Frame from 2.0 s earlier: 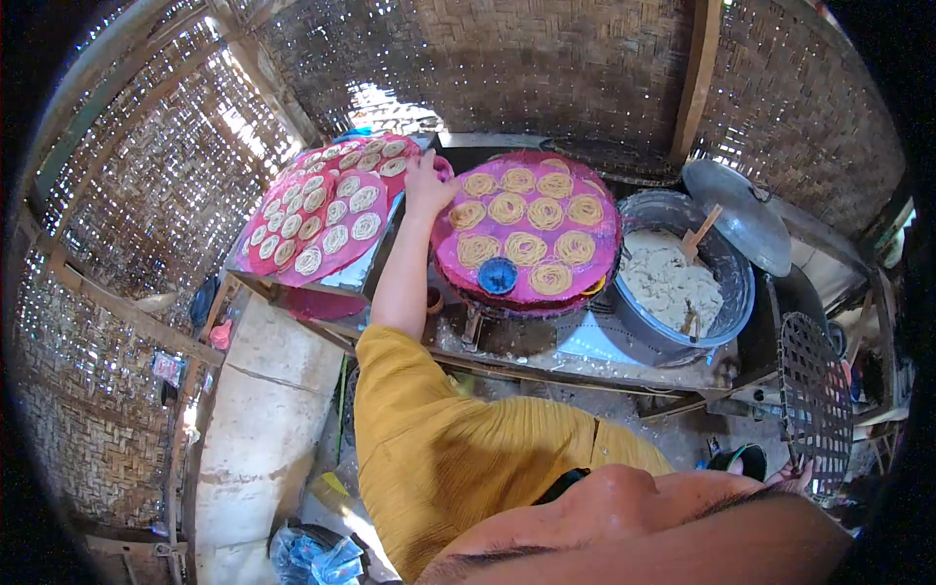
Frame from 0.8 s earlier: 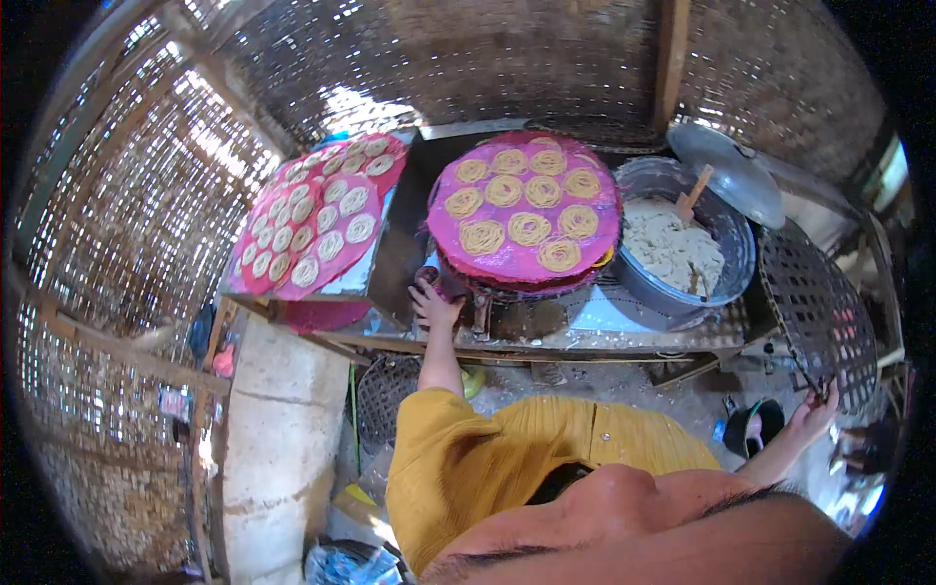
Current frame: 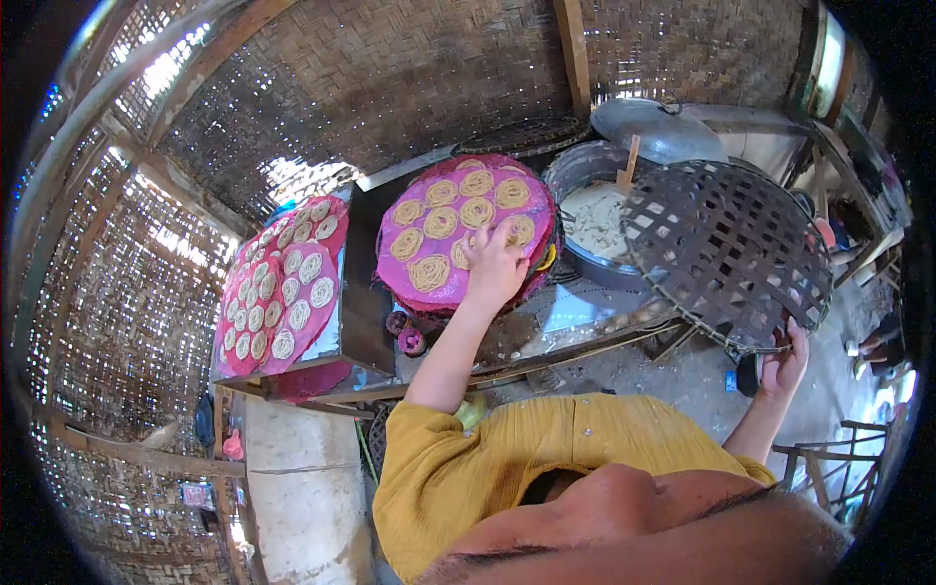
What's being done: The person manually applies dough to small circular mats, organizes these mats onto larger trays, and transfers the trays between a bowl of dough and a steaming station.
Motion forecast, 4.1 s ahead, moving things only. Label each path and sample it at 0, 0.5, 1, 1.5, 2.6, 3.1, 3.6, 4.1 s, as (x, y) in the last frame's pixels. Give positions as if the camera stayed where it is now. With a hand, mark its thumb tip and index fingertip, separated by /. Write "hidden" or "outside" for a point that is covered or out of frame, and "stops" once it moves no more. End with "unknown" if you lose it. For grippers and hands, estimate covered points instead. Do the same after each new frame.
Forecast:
round woven bamboo tray: (727, 254) (677, 271) (693, 274) (674, 275) (705, 258) (845, 440) hidden (887, 409)
bright pink mesh mat with dough coils: (464, 228) (464, 227) (464, 229) (459, 227) (604, 252) (838, 368) hidden hidden
left hand: (526, 265)/(518, 257) (517, 260)/(526, 256) (534, 261)/(529, 256) (530, 256)/(529, 243) (519, 318)/(514, 307) (568, 264)/(570, 256) (741, 328)/(742, 316) (554, 280)/(537, 246)
right hand: (793, 324)/(794, 306) (771, 322)/(768, 296) (775, 328)/(774, 303) (770, 327)/(766, 297) (691, 328)/(683, 314) (798, 464)/(807, 452) unknown

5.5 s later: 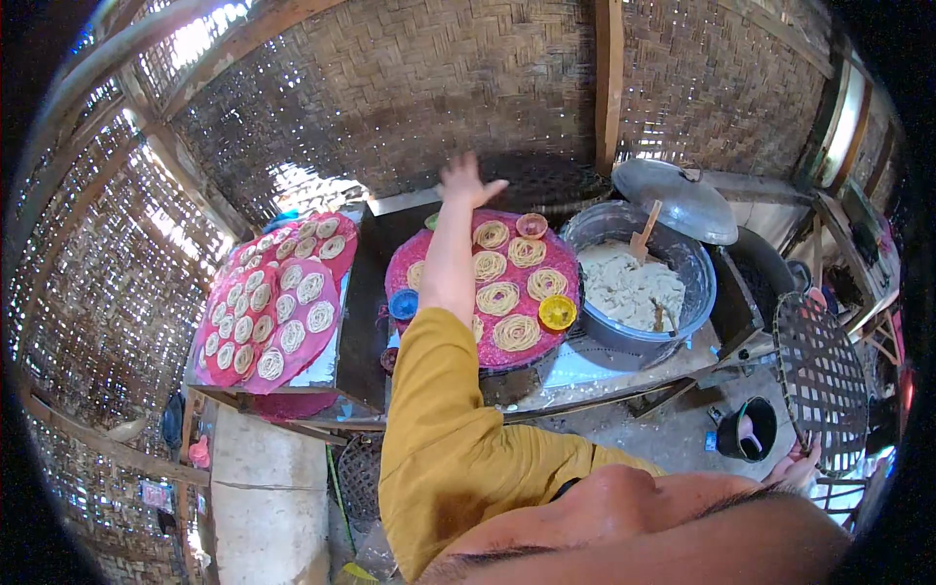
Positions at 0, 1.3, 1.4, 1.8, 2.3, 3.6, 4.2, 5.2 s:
round woven bamboo tray: (820, 383) (803, 364) (802, 364) (784, 344) (788, 344) (763, 307) (755, 299) (740, 309)
small light green plastic cup: (433, 222) (535, 202) (529, 200) (502, 198) (572, 302) (365, 305) hidden hidden
small pale pink plastic cup: (531, 227) hidden hidden (501, 219) hidden hidden hidden hidden
small yellow plastic cup: (556, 312) (556, 312) (556, 312) (556, 312) (565, 312) (369, 299) hidden hidden
left hand: (494, 187)/(463, 156) (543, 219)/(527, 196) (539, 214)/(521, 192) (522, 209)/(520, 207) (571, 322)/(569, 278) (385, 303)/(346, 294) (405, 340)/(383, 334) (567, 330)/(558, 318)
right hand: (819, 443)/(816, 432) (819, 420)/(816, 410) (818, 418)/(816, 407) (812, 403)/(809, 393) (808, 397)/(807, 387) (801, 355)/(796, 348) (797, 348)/(792, 343) (797, 369)/(789, 360)

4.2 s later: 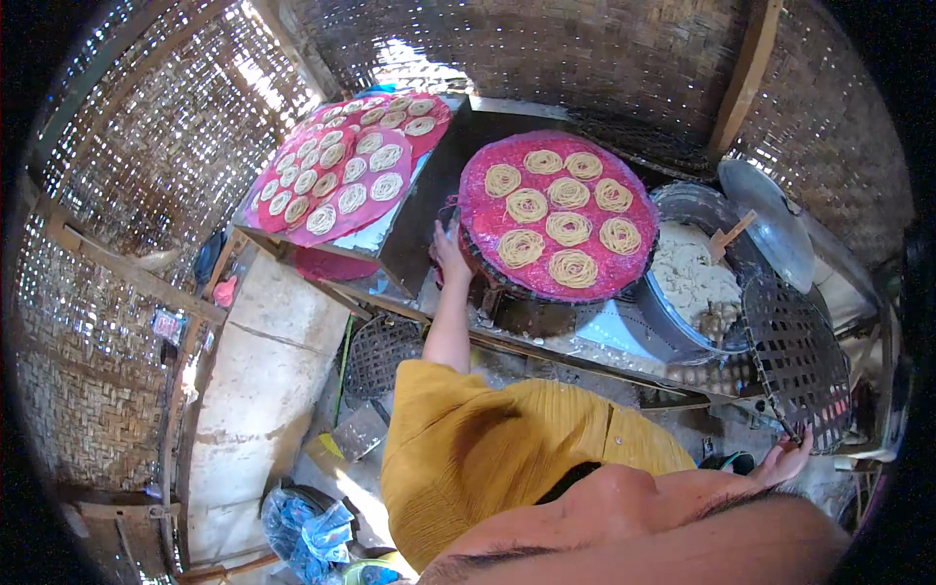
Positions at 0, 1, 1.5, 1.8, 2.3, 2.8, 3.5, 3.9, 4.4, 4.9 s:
round woven bamboo tray: (797, 364) (782, 364) (771, 352) (766, 350) (674, 303) (613, 271) (734, 407) (734, 498) hidden (803, 526)
red-pink mesh mat with dough coils: (557, 214) (557, 214) (561, 209) (560, 207) (545, 198) (609, 255) (753, 382) (769, 471) hidden hidden
left hand: (470, 234)/(451, 221) (625, 290)/(622, 274) (643, 282)/(637, 268) (639, 270)/(635, 260) (629, 211)/(621, 201) (636, 393)/(663, 363) (634, 399)/(686, 378) (680, 340)/(710, 320) (698, 363)/(720, 334) (541, 239)/(537, 215)
right hand: (806, 437)/(805, 429) (797, 455)/(796, 442) (794, 441)/(792, 428) (792, 442)/(791, 428) (732, 377)/(729, 363) (674, 349)/(670, 333) (685, 488)/(696, 480) (690, 535)/(702, 535) unknown

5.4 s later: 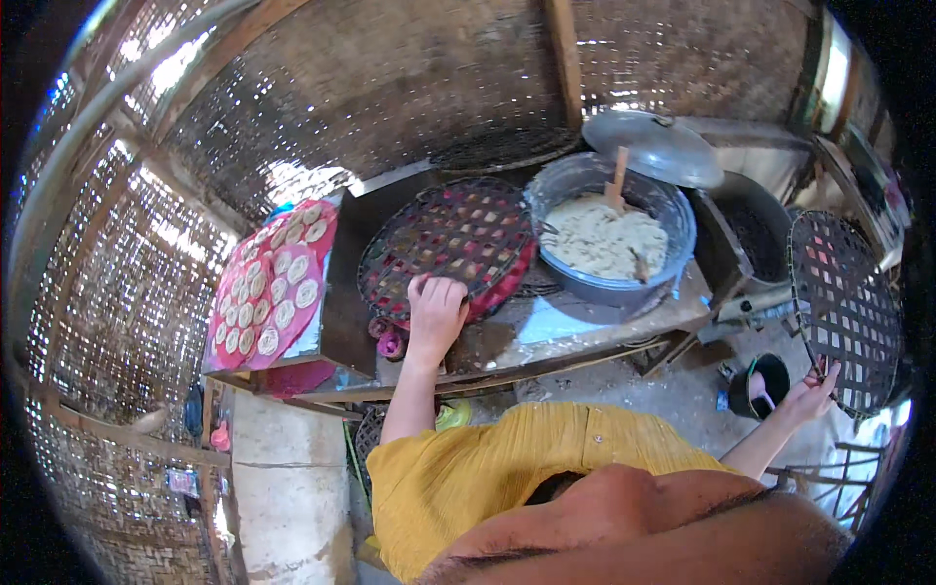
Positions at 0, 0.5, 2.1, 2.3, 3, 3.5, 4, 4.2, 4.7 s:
round woven bamboo tray: (844, 313) (809, 268) (775, 232) (777, 228) (754, 207) (740, 189) (721, 185) (716, 187) (723, 202)
dark woven bamboo tray: (446, 249) (421, 142) (475, 156) stops
small bright pink plastic cup: hidden (425, 188) (525, 215) (425, 192) (360, 241) (438, 313) (392, 349) (393, 342) (387, 333)
small pale pink plastic cup: hidden (485, 225) (500, 214) (416, 191) hidden hidden hidden hidden hidden
left hand: (461, 304)/(460, 292) (374, 181)/(367, 168) (530, 238)/(531, 207) (436, 205)/(423, 180) (381, 248)/(354, 228) (457, 331)/(443, 289) (419, 356)/(380, 354) (410, 343)/(374, 349) (473, 320)/(470, 306)
right hand: (838, 367)/(840, 357) (818, 338)/(816, 330) (810, 297)/(809, 290) (810, 290)/(806, 286) (801, 258)/(797, 249) (791, 238)/(790, 227) (778, 227)/(775, 219) (782, 228)/(781, 220) (787, 246)/(783, 235)

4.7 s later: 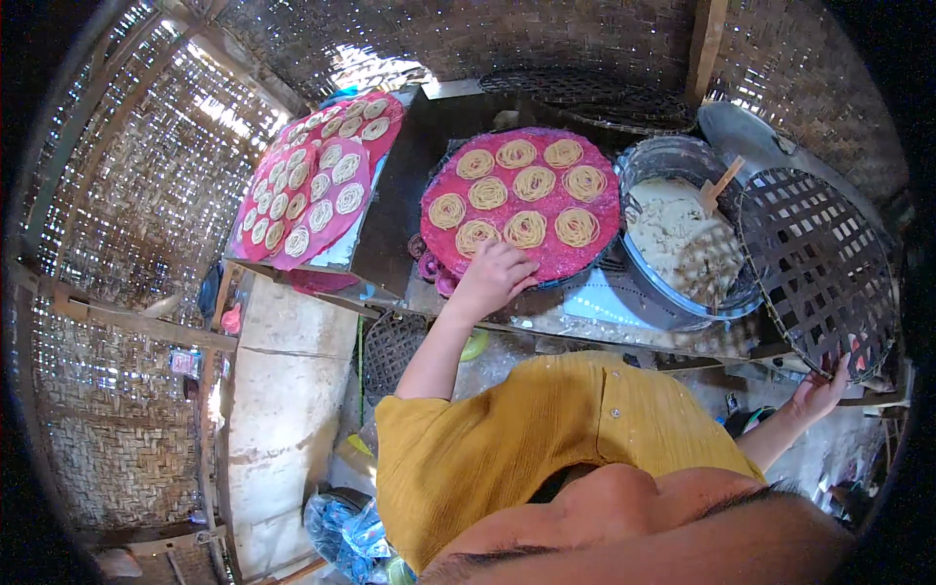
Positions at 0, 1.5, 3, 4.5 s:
round woven bamboo tray: (816, 273) (804, 281) (806, 286) (804, 291)
red-pink mesh mat with dough coils: (521, 205) (532, 162) (513, 151) (522, 205)
left hand: (529, 280)/(532, 265) (484, 162)/(478, 155) (487, 123)/(480, 117) (585, 258)/(580, 245)
right hand: (847, 358)/(849, 342) (841, 361)/(839, 344) (839, 366)/(837, 350) (828, 386)/(830, 374)

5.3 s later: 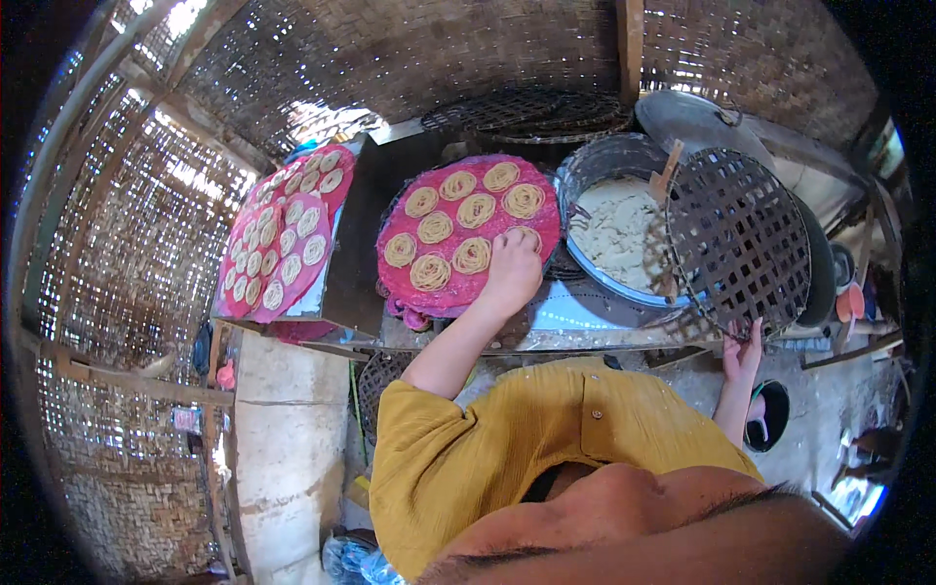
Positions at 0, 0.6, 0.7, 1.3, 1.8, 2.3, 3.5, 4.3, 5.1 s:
round woven bamboo tray: (737, 243) (741, 245) (741, 244) (742, 245) (744, 247) (746, 247) (731, 255) (509, 277) (512, 279)
red-pink mesh mat with dough coils: (468, 234) (460, 231) (457, 225) (416, 175) (457, 240) (463, 237) (470, 230) (523, 261) (528, 262)
purple mesh mat with dough coils: (466, 254) (466, 254) (466, 254) (466, 254) (466, 254) (466, 254) hidden (488, 352) (468, 353)
left hand: (538, 268)/(531, 256) (513, 243)/(508, 243) (492, 225)/(490, 228) (375, 156)/(385, 154) (534, 249)/(531, 243) (558, 260)/(540, 234) (546, 254)/(542, 242) (507, 267)/(503, 247) (449, 240)/(438, 235)
right hand: (760, 322)/(748, 315) (766, 331)/(752, 324) (771, 335)/(754, 330) (761, 349)/(739, 351) (761, 350)/(740, 349) (761, 343)/(756, 334) (775, 376)/(788, 357) (598, 320)/(603, 286) (604, 320)/(610, 290)

